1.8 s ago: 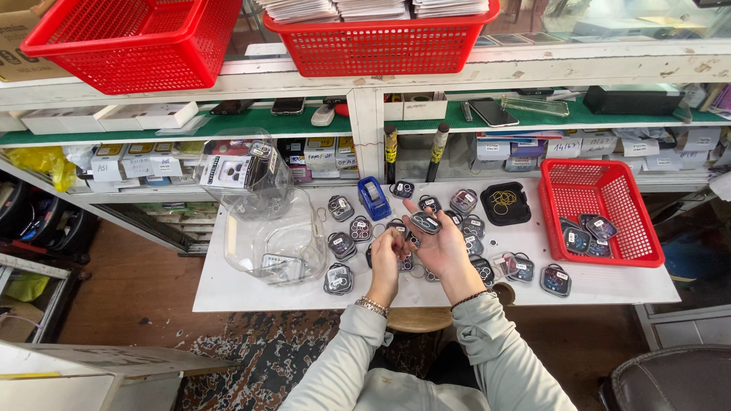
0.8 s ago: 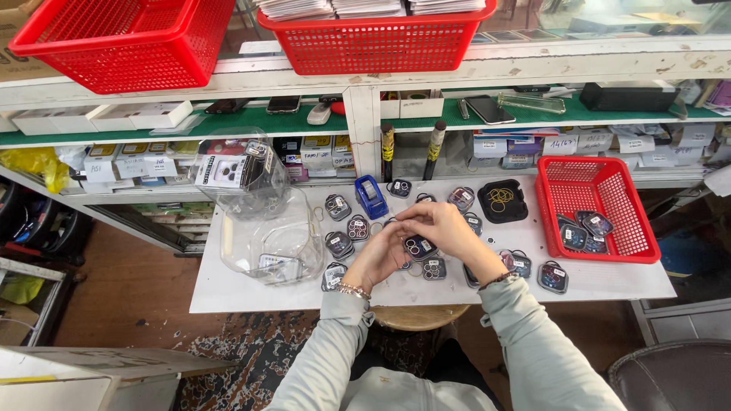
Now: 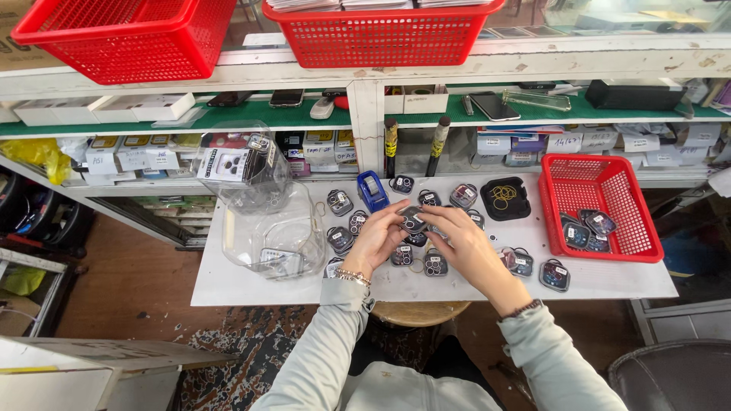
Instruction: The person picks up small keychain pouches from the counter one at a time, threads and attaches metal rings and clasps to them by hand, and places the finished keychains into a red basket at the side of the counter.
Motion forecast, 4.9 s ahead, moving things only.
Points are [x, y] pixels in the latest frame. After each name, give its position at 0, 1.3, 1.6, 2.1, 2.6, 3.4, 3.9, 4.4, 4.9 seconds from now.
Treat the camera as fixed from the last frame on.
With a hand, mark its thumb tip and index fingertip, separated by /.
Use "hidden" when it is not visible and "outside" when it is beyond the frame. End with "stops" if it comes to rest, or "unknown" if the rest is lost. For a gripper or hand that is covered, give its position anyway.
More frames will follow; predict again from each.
black lens-ring case with clear lid: [413, 219] [414, 231] [411, 238] [393, 236] [395, 234] [376, 235] [380, 238] [386, 239] [396, 241]
left hand: [401, 214]/[413, 197] [402, 236]/[414, 210] [396, 217]/[413, 216] [378, 227]/[387, 216] [375, 225]/[385, 213] [357, 225]/[368, 217] [362, 228]/[372, 219] [368, 227]/[380, 220] [378, 229]/[389, 219]
right hand: [429, 237]/[424, 218] [414, 214]/[411, 203] [400, 209]/[392, 195] [398, 236]/[403, 226] [411, 232]/[412, 223] [427, 240]/[426, 231] [418, 245]/[415, 230] [419, 245]/[419, 232] [411, 226]/[412, 212]

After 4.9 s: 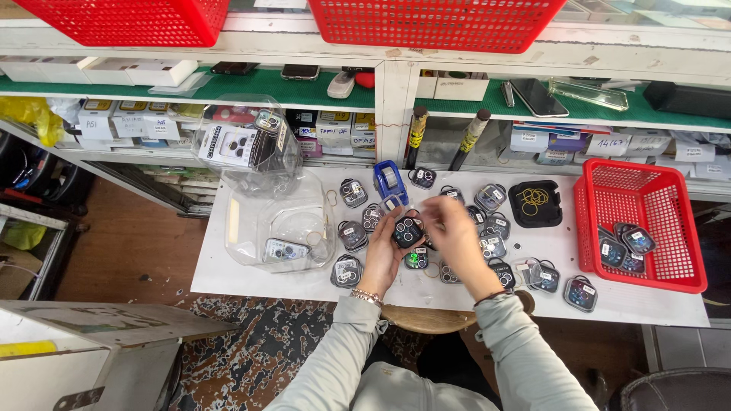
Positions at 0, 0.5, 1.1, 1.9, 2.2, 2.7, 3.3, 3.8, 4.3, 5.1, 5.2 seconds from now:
black lens-ring case with clear lid: [407, 232] [399, 231] [402, 227] [381, 226] [379, 226] [405, 238] [388, 234] [398, 235] [408, 239] [455, 273] [451, 269]
left hand: [389, 219]/[401, 208] [382, 217]/[393, 209] [384, 214]/[397, 205] [363, 214]/[373, 204] [362, 213]/[372, 205] [388, 224]/[400, 214] [371, 220]/[383, 211] [384, 219]/[399, 211] [395, 221]/[409, 213] [450, 250]/[467, 249] [444, 246]/[464, 244]
right hand: [425, 221]/[427, 205] [431, 239]/[428, 227] [439, 224]/[434, 217] [422, 239]/[424, 228] [419, 236]/[424, 228] [413, 248]/[415, 236] [432, 210]/[459, 194] [426, 200]/[417, 193] [414, 231]/[421, 216] [460, 230]/[452, 228] [455, 228]/[446, 228]

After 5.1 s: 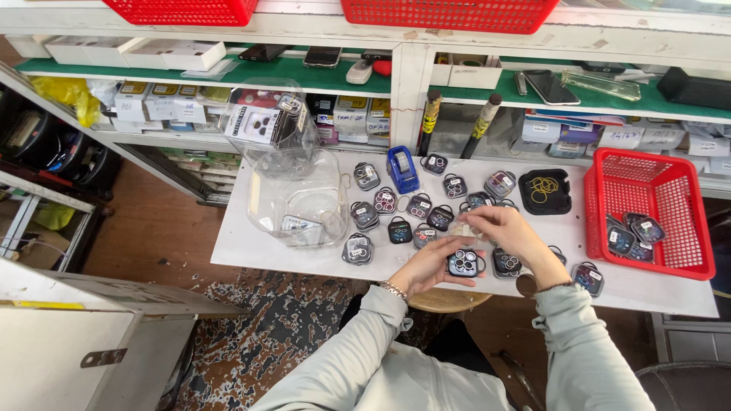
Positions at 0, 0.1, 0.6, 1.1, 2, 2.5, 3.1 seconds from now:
black lens-ring case with clear lid: [463, 263] [459, 258] [408, 236] [414, 240] [414, 230] [412, 228] [419, 230]
clear lens-ring case with white label: [534, 257] [534, 257] [534, 257] [528, 245] [520, 230] [526, 232] [526, 232]
gray lens-ring case with clear lid: [472, 214] [472, 214] [472, 214] [472, 214] [472, 214] [474, 215] [489, 201]
left hand: [458, 239]/[476, 240] [453, 235]/[473, 235] [395, 224]/[415, 217] [412, 233]/[422, 220] [415, 226]/[414, 214] [408, 225]/[408, 215] [419, 228]/[420, 214]
right hand: [470, 220]/[461, 219] [464, 218]/[456, 218] [417, 239]/[415, 227] [496, 237]/[499, 232] [496, 237]/[526, 215] [453, 233]/[476, 217] [468, 235]/[488, 202]

